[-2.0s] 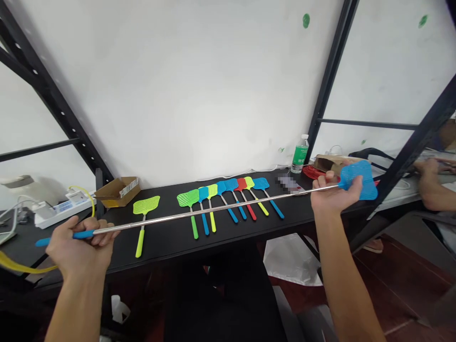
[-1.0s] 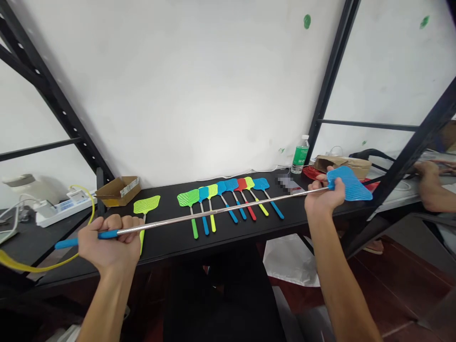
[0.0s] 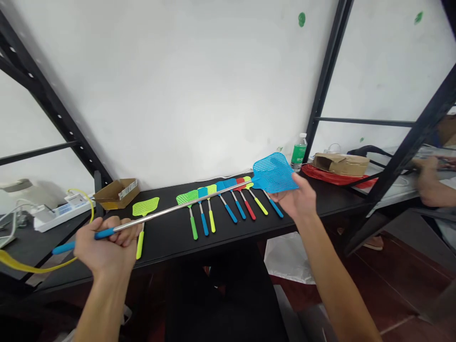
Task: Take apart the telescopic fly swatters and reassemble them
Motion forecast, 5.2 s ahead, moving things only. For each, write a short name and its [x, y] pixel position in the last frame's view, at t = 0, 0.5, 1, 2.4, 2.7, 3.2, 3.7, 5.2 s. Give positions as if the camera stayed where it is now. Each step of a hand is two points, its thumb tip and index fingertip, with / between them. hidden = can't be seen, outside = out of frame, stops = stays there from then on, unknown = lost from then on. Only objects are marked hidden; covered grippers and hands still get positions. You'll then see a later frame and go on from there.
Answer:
blue telescopic fly swatter: [185, 204] [181, 219] [195, 218] [227, 221] [215, 212] [168, 207] [178, 214] [176, 214]
neon yellow telescopic fly swatter: [143, 223] [143, 223] [143, 223] [143, 223] [143, 223] [143, 223] [143, 223] [218, 198]
left hand: [103, 220]/[104, 240] [100, 217]/[100, 241] [129, 214]/[130, 239] [192, 240]/[192, 240] [186, 228]/[189, 225] [168, 220]/[172, 218] [179, 227]/[180, 225] [197, 224]/[199, 216]
right hand: [290, 173]/[275, 171] [273, 197]/[267, 191] [268, 199]/[255, 192] [253, 203]/[242, 198] [256, 188]/[245, 185] [261, 183]/[251, 183] [258, 186]/[249, 186] [243, 194]/[235, 203]

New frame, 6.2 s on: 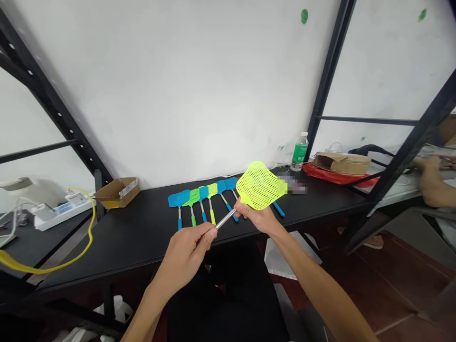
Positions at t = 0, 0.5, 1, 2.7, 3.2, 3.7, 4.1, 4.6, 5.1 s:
neon yellow telescopic fly swatter: [237, 208] [242, 198] [243, 197] [241, 195] [236, 186] [208, 203] stops
left hand: [216, 231]/[210, 249] [204, 227]/[203, 225] [198, 229]/[197, 226] unknown
right hand: [236, 205]/[235, 210] [257, 184]/[255, 191] [260, 182]/[250, 185] [289, 168]/[282, 177] [287, 168]/[281, 177] [279, 171]/[271, 180] [270, 175]/[262, 182] stops

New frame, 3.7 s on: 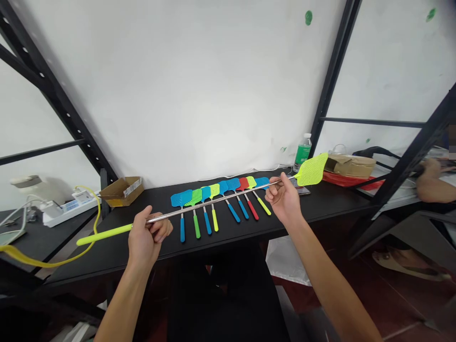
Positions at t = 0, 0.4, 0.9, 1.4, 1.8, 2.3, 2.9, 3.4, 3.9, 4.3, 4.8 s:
neon yellow telescopic fly swatter: [210, 203] [212, 202] [212, 201] [211, 202] [210, 202] [197, 203] [230, 200] [231, 197] [231, 197] [226, 200] [214, 206]
left hand: [154, 207]/[152, 234] [157, 205]/[152, 228] [157, 205]/[159, 223] [149, 206]/[151, 230] [143, 208]/[141, 231] [106, 216]/[103, 237] [146, 208]/[161, 213] [125, 208]/[153, 201] [114, 209]/[151, 200] [129, 207]/[160, 203] [141, 209]/[163, 205]
right hand: [281, 172]/[273, 181] [272, 176]/[265, 183] [272, 176]/[265, 183] [273, 173]/[264, 186] [286, 170]/[279, 180] [299, 169]/[294, 178] [305, 171]/[299, 180] [301, 175]/[296, 180] [301, 171]/[295, 179] [299, 173]/[294, 181] [286, 181]/[284, 186]

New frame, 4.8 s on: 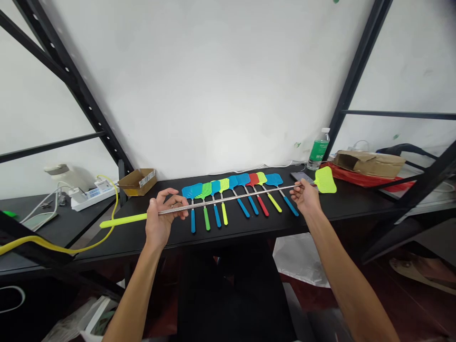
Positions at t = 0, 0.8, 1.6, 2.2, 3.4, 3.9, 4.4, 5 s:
neon yellow telescopic fly swatter: [224, 199] [234, 190] [253, 194] [252, 195] [256, 199] [247, 197] [224, 190] [237, 216]
left hand: [156, 198]/[176, 195] [158, 195]/[175, 193] [168, 198]/[179, 204] [189, 216]/[190, 207] [223, 217]/[224, 214] [217, 212]/[218, 210] [179, 211]/[183, 209] [195, 221]/[199, 223]
right hand: [300, 178]/[298, 183] [306, 173]/[302, 180] [309, 168]/[302, 181] [305, 168]/[298, 180] [264, 188]/[251, 201] [248, 193]/[233, 198] [282, 179]/[273, 171] [276, 194]/[267, 193]

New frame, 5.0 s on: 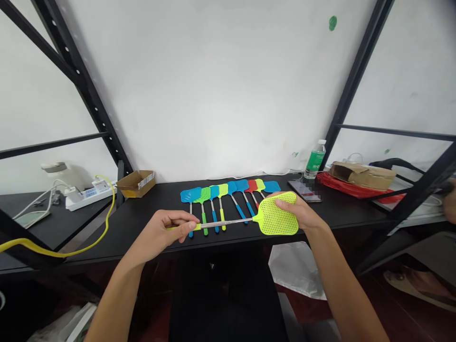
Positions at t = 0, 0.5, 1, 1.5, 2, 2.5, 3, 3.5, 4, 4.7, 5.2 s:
blue telescopic fly swatter: [191, 208] [191, 208] [191, 208] [191, 208] [191, 207] [194, 206] [202, 206] stops
neon yellow telescopic fly swatter: [239, 220] [238, 221] [232, 219] [168, 201] [178, 206] [185, 206] [192, 204] stops
bunch of multicolored fly swatters: [231, 199] [231, 199] [231, 199] [231, 199] [234, 201] [224, 203] [221, 203] [215, 203] [197, 205] [194, 209] [194, 209]
blue fly swatter with detachable mesh head: [271, 187] [271, 187] [271, 187] [271, 187] [273, 186] [245, 191] [239, 194] [243, 194] [262, 178] [298, 178] [306, 179]
blue handle grip: [289, 214] [289, 214] [289, 214] [289, 214] [275, 221] [262, 227] [250, 233] [254, 228] [259, 223] [259, 209] [265, 225]
silver telescopic rod: [279, 199] [279, 199] [279, 199] [279, 199] [263, 201] [248, 203] [239, 209] [247, 208] [256, 198] [268, 199] [275, 207]
left hand: [197, 223]/[199, 226] [209, 230]/[208, 227] [208, 225]/[210, 224] [165, 211]/[171, 206] [193, 218]/[190, 211] [206, 222]/[204, 212] [246, 232]/[245, 214] [222, 228]/[225, 217] [197, 229]/[203, 218] [252, 219]/[254, 213] [274, 228]/[260, 235]
right hand: [275, 201]/[267, 199] [258, 201]/[253, 202] [253, 200]/[247, 200] [283, 189]/[282, 187] [264, 203]/[267, 197] [234, 219]/[237, 209] [243, 216]/[240, 209] [250, 213]/[251, 214] [253, 207]/[253, 209] [266, 189]/[266, 192] [271, 184]/[272, 195]

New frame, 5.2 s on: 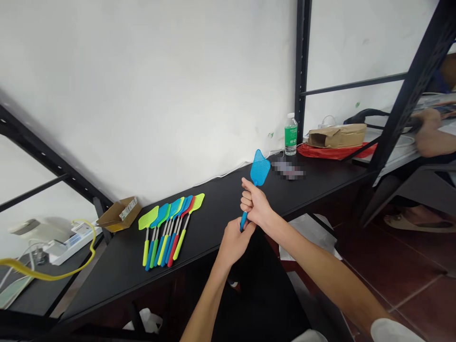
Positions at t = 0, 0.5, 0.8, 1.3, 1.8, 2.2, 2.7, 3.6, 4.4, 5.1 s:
blue fly swatter with detachable mesh head: [260, 168] [252, 165] [266, 147] [260, 153] [248, 160] [234, 166] [180, 217] [118, 219] [142, 213] [189, 214]
blue handle grip: [243, 222] [241, 239] [247, 254] [210, 212] [206, 210] hidden hidden [196, 221] [196, 221] hidden
silver telescopic rod: [249, 201] [245, 210] [254, 213] [259, 199] [254, 205] [250, 212] [241, 257] [233, 228] [225, 209] [207, 230]
left hand: [255, 222]/[244, 233] [245, 237]/[240, 252] [249, 245]/[253, 258] [209, 221]/[206, 206] [215, 215]/[210, 207] [215, 212]/[211, 203] [202, 232]/[216, 223] [141, 228]/[149, 228] [160, 226]/[169, 225] [201, 231]/[207, 233]
right hand: [242, 178]/[246, 188] [238, 177]/[238, 187] [257, 166]/[255, 170] [254, 172]/[254, 173] [248, 177]/[246, 179] [239, 183]/[237, 188] [204, 231]/[215, 240] [209, 205]/[211, 206] [217, 200]/[215, 195] [196, 210]/[198, 207]

